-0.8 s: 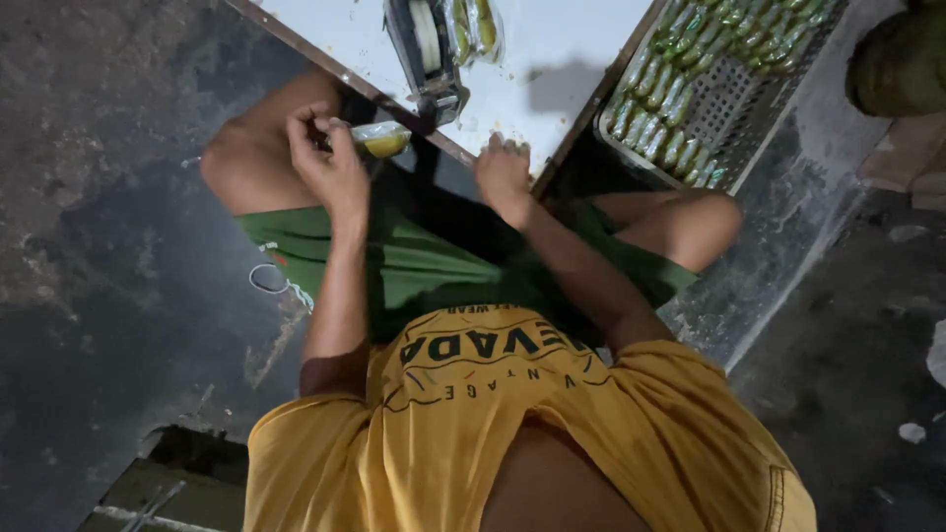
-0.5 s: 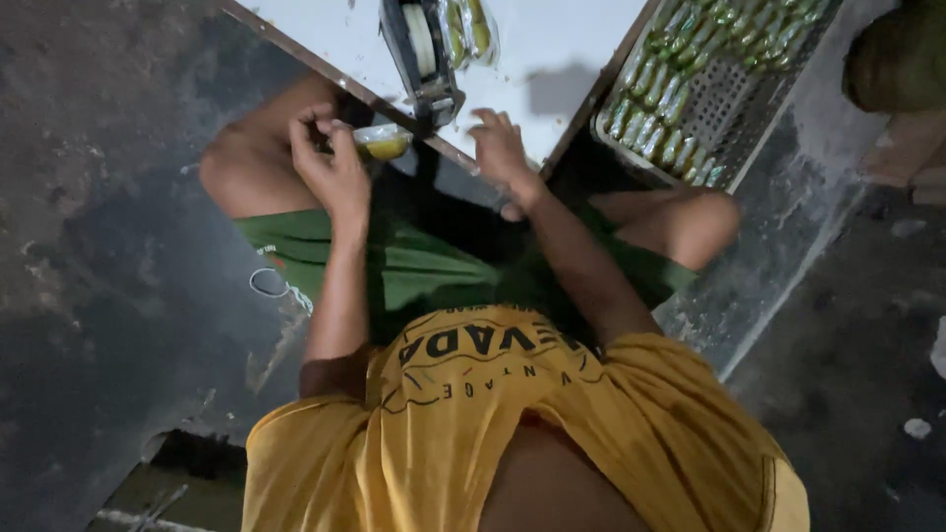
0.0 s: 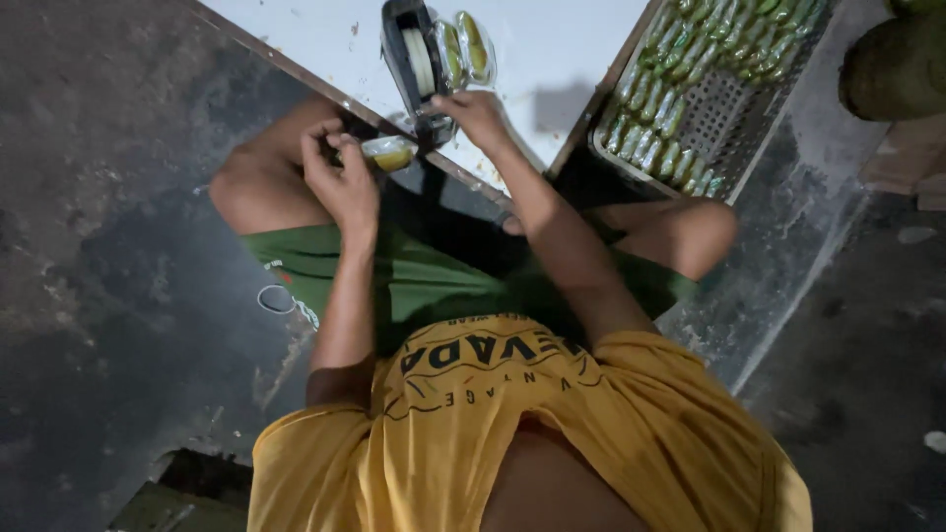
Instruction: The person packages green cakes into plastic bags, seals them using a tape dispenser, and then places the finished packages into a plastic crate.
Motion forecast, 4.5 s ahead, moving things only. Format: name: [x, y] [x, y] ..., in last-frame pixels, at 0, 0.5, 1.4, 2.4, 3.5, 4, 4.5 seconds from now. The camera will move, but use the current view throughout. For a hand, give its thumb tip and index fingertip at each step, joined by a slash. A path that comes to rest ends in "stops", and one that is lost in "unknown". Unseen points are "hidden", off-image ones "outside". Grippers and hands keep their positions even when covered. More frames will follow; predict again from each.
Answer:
green cake in clear plastic bag: [389, 152] [406, 144] [498, 18] [496, 53] stops
green cake in clear plastic bag: hidden hidden hidden [478, 141] [503, 197] [496, 192] [479, 169]
left hand: [342, 137]/[337, 128] [365, 133]/[359, 123] [385, 93]/[370, 75] [460, 115]/[464, 109] [494, 136]/[495, 133] [484, 154]/[475, 132] [467, 145]/[458, 136]
right hand: [444, 100]/[452, 107] [441, 143]/[442, 141] [490, 23]/outside [488, 107]/[484, 97] [503, 139]/[508, 139] [499, 145]/[496, 137] [479, 148]/[482, 142]

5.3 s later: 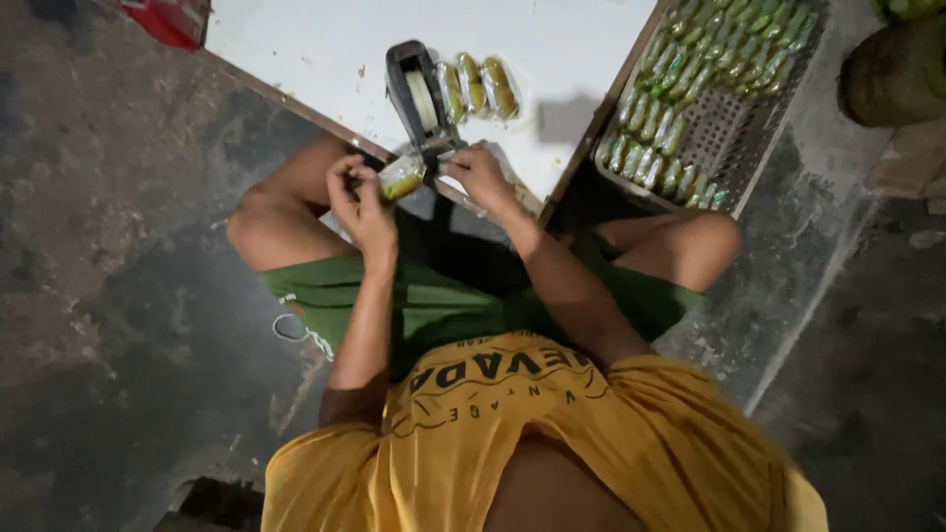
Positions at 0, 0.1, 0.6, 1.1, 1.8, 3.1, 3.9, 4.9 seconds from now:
green cake in clear plastic bag: [401, 179] [412, 176] [457, 169] [529, 82] hidden [519, 66] stops
green cake in clear plastic bag: hidden hidden hidden outside [428, 43] [501, 189] [486, 163] [381, 144]
left hand: [370, 170]/[363, 160] [381, 165]/[373, 155] [438, 163]/[432, 149] outside [413, 23]/[418, 15] [490, 139]/[491, 131] [472, 144]/[462, 124] [347, 134]/[339, 127]
right hand: [444, 161]/[449, 164] [455, 169]/[461, 170] [464, 180]/[467, 155] [525, 92]/[526, 71] [496, 34]/[505, 13] [502, 149]/[507, 142] [491, 148]/[494, 138] [440, 147]/[449, 153]

